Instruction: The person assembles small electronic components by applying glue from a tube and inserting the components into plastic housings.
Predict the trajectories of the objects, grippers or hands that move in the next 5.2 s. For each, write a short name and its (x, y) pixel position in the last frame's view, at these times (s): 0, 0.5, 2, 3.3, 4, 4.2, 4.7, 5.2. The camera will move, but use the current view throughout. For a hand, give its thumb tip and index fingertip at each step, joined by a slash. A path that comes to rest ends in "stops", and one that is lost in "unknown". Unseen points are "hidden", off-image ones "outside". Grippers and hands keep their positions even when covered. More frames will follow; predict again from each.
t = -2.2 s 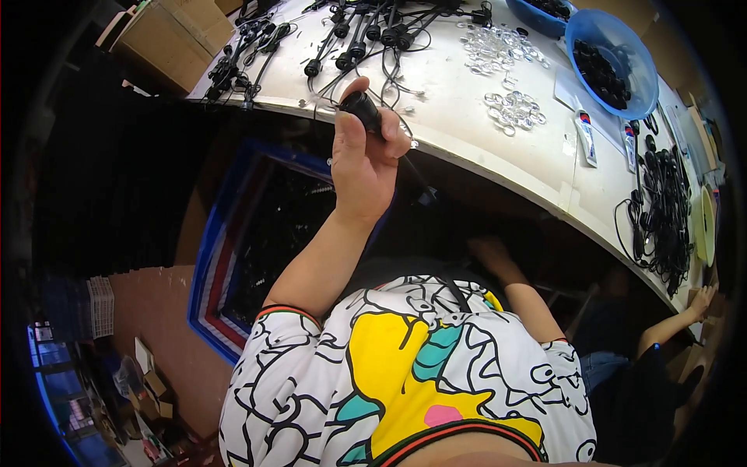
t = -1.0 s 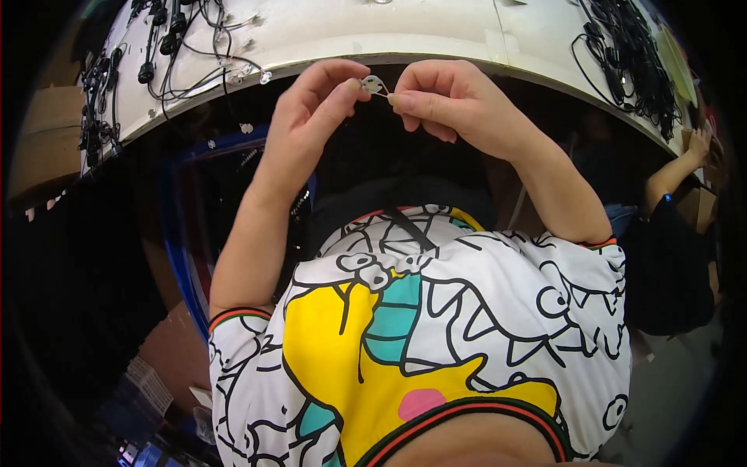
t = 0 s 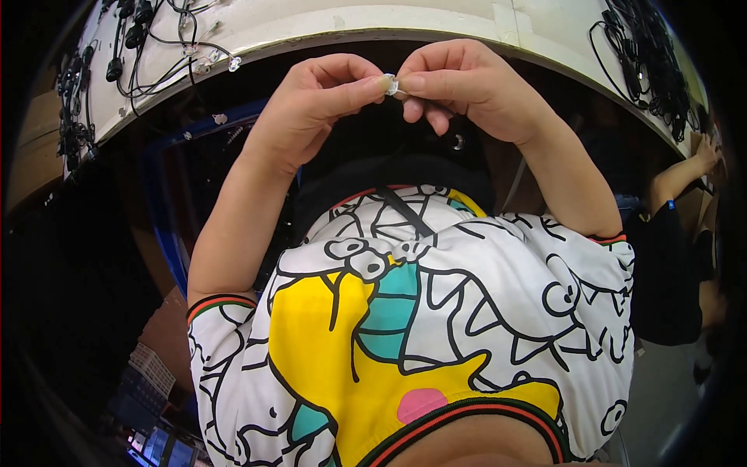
black cylindrical lamp housing: hidden hidden hidden (336, 61) (348, 41) (364, 43) (312, 32) (340, 28)
small round LED board on black wire: (390, 84) (393, 63) (388, 57) (430, 136) (485, 108) (456, 123) outside (471, 120)
white glue tube: hidden hidden hidden outside (499, 52) (479, 55) (462, 44) (553, 25)
left hand: (379, 84)/(384, 84) (375, 57)/(384, 64) (372, 54)/(380, 65) (382, 78)/(368, 47) (394, 66)/(388, 41) (413, 77)/(404, 34) (381, 33)/outside (372, 27)/(374, 39)
right hand: (408, 82)/(404, 95) (412, 76)/(403, 66) (416, 78)/(403, 61) outside (474, 14)/(472, 32) (456, 39)/(455, 53) (444, 37)/(457, 38) outside/(527, 2)

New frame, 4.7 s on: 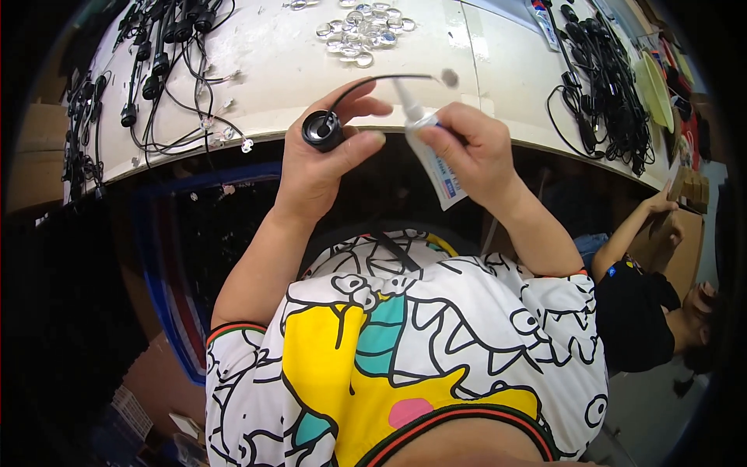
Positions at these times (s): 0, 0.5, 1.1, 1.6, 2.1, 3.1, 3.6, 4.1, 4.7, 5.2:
black cylindrical lamp housing: (322, 130) (345, 130) (359, 152) (355, 150) (355, 150) (352, 161) (358, 169) (354, 149) (352, 135) (328, 129)
small round LED board on black wire: (449, 78) (439, 206) (384, 215) (372, 217) (363, 217) hidden hidden hidden (426, 81) (371, 34)
white glue tube: (434, 158) (506, 125) (417, 170) (410, 172) (407, 180) (464, 213) (445, 223) (468, 213) (484, 42) (486, 25)
left hand: (375, 137)/(367, 90) (369, 133)/(369, 138) (401, 155)/(401, 150) (396, 153)/(397, 151) (393, 153)/(393, 153) (373, 171)/(384, 156) (375, 180)/(386, 163) (391, 163)/(388, 143) (377, 166)/(381, 126) (344, 159)/(353, 92)
right hand: (423, 135)/(433, 133) (496, 84)/(490, 98) (411, 147)/(415, 147) (403, 144)/(405, 150) (399, 143)/(403, 152) (436, 154)/(459, 202) (420, 164)/(417, 205) (421, 158)/(428, 191) (472, 4)/(471, 16) (387, 215)/(381, 192)

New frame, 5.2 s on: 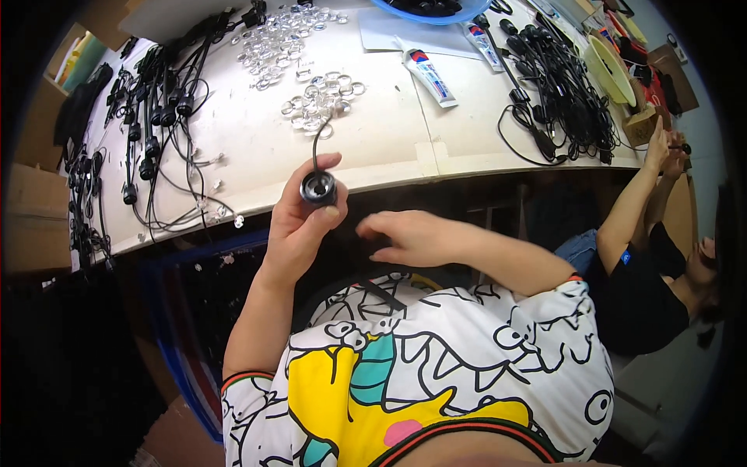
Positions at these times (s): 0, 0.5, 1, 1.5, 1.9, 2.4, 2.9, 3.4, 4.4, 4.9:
black cylindrical lamp housing: (319, 189) (341, 183) (369, 199) (306, 177) (321, 176) (347, 186) (335, 189) (327, 195) (335, 182) (338, 188)
small round LED board on black wire: (338, 107) (350, 153) (375, 186) (307, 177) (322, 174) hidden hidden hidden hidden hidden
clear round lens: hidden hidden hidden (363, 87) (375, 90) (346, 186) (335, 186) (327, 191) (339, 175) hidden
black plastic ring cap: hidden hidden hidden hidden hidden hidden hidden hidden (351, 155) (342, 175)
left hand: (334, 211)/(333, 156) (364, 212)/(355, 146) (380, 223)/(382, 167) (318, 199)/(321, 155) (320, 196)/(336, 164) (353, 207)/(356, 180) (343, 216)/(350, 182) (337, 218)/(343, 188) (334, 201)/(345, 186) (347, 204)/(352, 189)
right hand: (378, 253)/(369, 234) (362, 244)/(363, 241) (353, 233)/(354, 233) (372, 94)/(371, 81) (372, 98)/(377, 88) (365, 191)/(349, 172) (446, 10)/(448, 6) outside/(447, 6) (369, 169)/(344, 144) (358, 182)/(339, 159)

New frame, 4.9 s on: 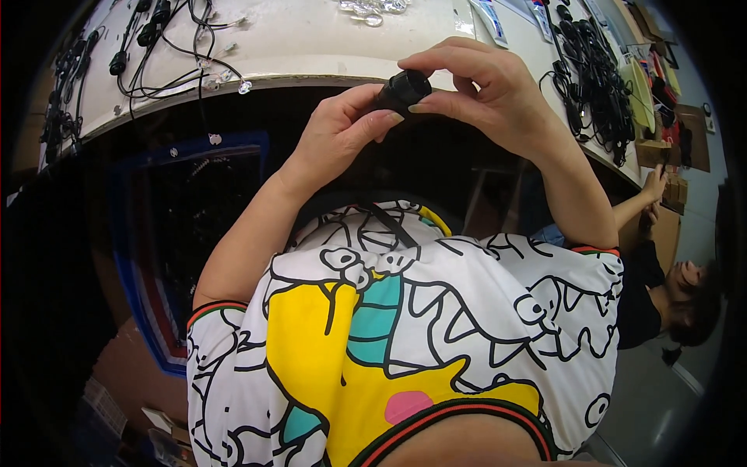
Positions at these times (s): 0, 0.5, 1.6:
left hand: (398, 120)/(405, 105) (404, 117)/(408, 97) (380, 91)/(385, 78)
right hand: (427, 101)/(414, 67) (427, 110)/(423, 70) (390, 74)/(419, 70)

